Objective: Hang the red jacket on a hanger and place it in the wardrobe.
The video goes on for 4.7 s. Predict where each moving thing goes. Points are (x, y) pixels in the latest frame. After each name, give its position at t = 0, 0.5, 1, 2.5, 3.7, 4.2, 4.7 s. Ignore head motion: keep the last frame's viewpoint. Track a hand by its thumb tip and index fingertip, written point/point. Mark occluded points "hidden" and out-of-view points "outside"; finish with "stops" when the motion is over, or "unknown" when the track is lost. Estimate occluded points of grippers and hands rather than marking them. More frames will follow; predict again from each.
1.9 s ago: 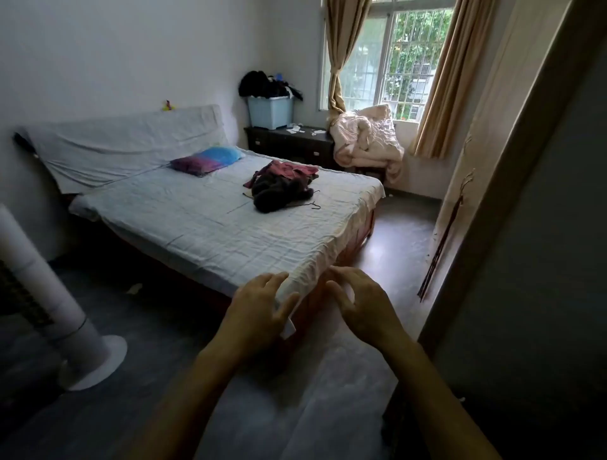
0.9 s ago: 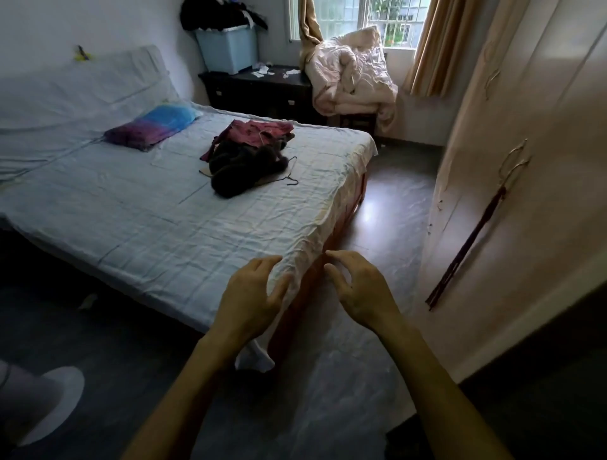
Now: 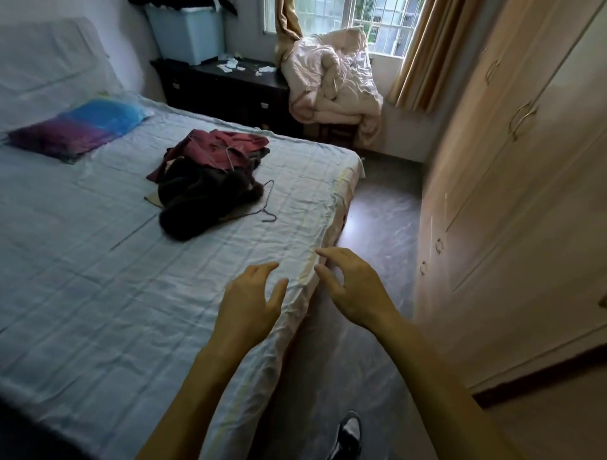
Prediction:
teal wire hanger: (226, 159) (226, 159) (226, 159) (226, 159) (226, 159) (219, 152) (260, 124)
left hand: (286, 276)/(278, 259) (341, 181)/(325, 171) (325, 149)/(313, 148) (294, 99)/(282, 103) (237, 144)/(229, 147) (233, 147)/(231, 149) (259, 129)/(258, 126)
right hand: (316, 265)/(315, 248) (354, 166)/(348, 159) (336, 140)/(330, 134) (299, 105)/(291, 104) (249, 124)/(244, 135) (241, 136)/(236, 136) (255, 115)/(252, 121)

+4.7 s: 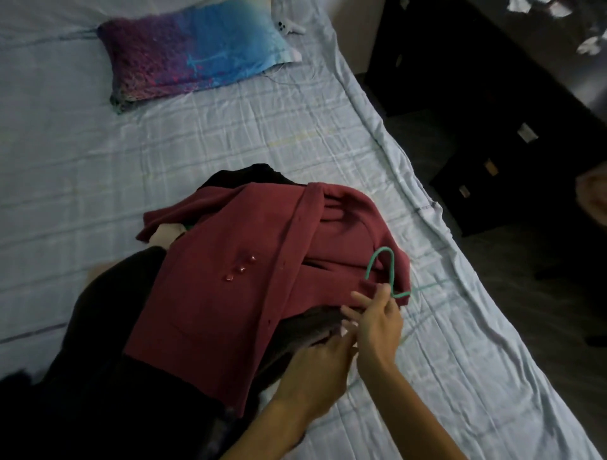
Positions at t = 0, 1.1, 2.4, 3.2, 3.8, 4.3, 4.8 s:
red jacket: (266, 270) (271, 280) (304, 291) hidden hidden hidden hidden
teal wire hanger: (389, 299) (334, 303) (420, 335) hidden hidden hidden hidden
left hand: (344, 356)/(358, 332) (270, 380)/(253, 374) (289, 118)/(287, 148) unknown
right hand: (385, 285)/(366, 288) (356, 286)/(342, 280) (473, 349)/(449, 331) unknown

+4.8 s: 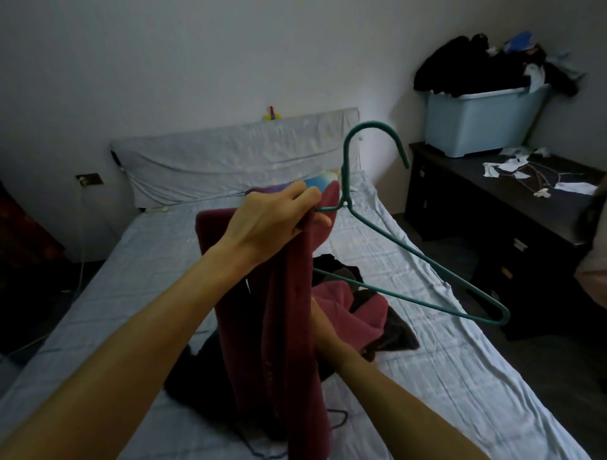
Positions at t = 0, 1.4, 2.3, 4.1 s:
red jacket: (280, 322) (324, 288) (380, 244) (412, 251)
teal wire hanger: (349, 242) (302, 182) (405, 146) (475, 123)
left hand: (328, 216)/(309, 201) (281, 189)/(274, 180) (322, 190)/(325, 169) (304, 117)/(296, 113)
right hand: (289, 305)/(286, 298) (340, 199)/(328, 209) (458, 148)/(449, 152) (520, 148)/(510, 149)

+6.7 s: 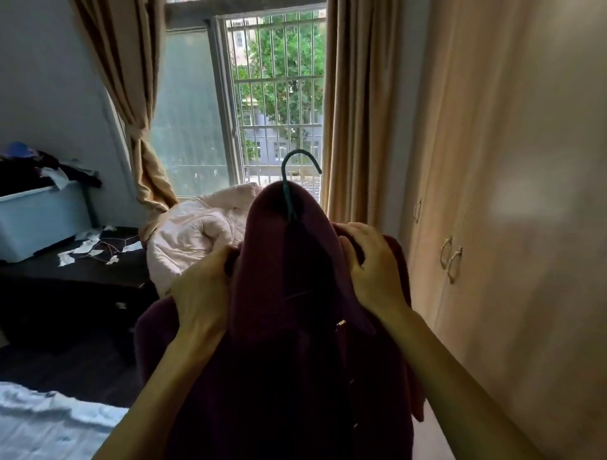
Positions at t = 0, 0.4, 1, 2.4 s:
red jacket: (285, 346) (289, 293) (313, 264) (358, 223)
teal wire hanger: (290, 216) (301, 219) (340, 222) (378, 213)
wooden wardrobe door: (536, 209) (536, 209) (536, 209) (513, 249)
right hand: (341, 237)/(336, 225) (343, 230)/(339, 222) (366, 230)/(366, 223) (445, 257)/(459, 264)

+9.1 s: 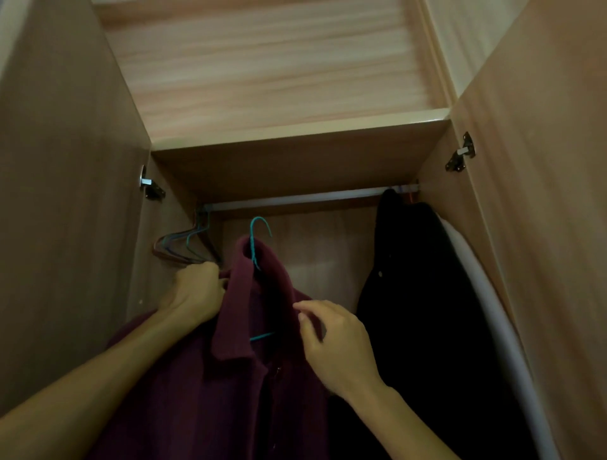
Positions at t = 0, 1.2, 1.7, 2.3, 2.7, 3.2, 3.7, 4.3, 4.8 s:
red jacket: (232, 379) hidden hidden (338, 284) (390, 396) stops
teal wire hanger: (258, 275) hidden hidden (364, 200) (361, 201) (361, 201) hidden hidden hidden
right hand: (301, 313)/(291, 302) (360, 229)/(356, 219) (369, 233)/(366, 227) (360, 246)/(355, 235) (340, 281)/(334, 271) (283, 371)/(281, 357) outside outside unknown

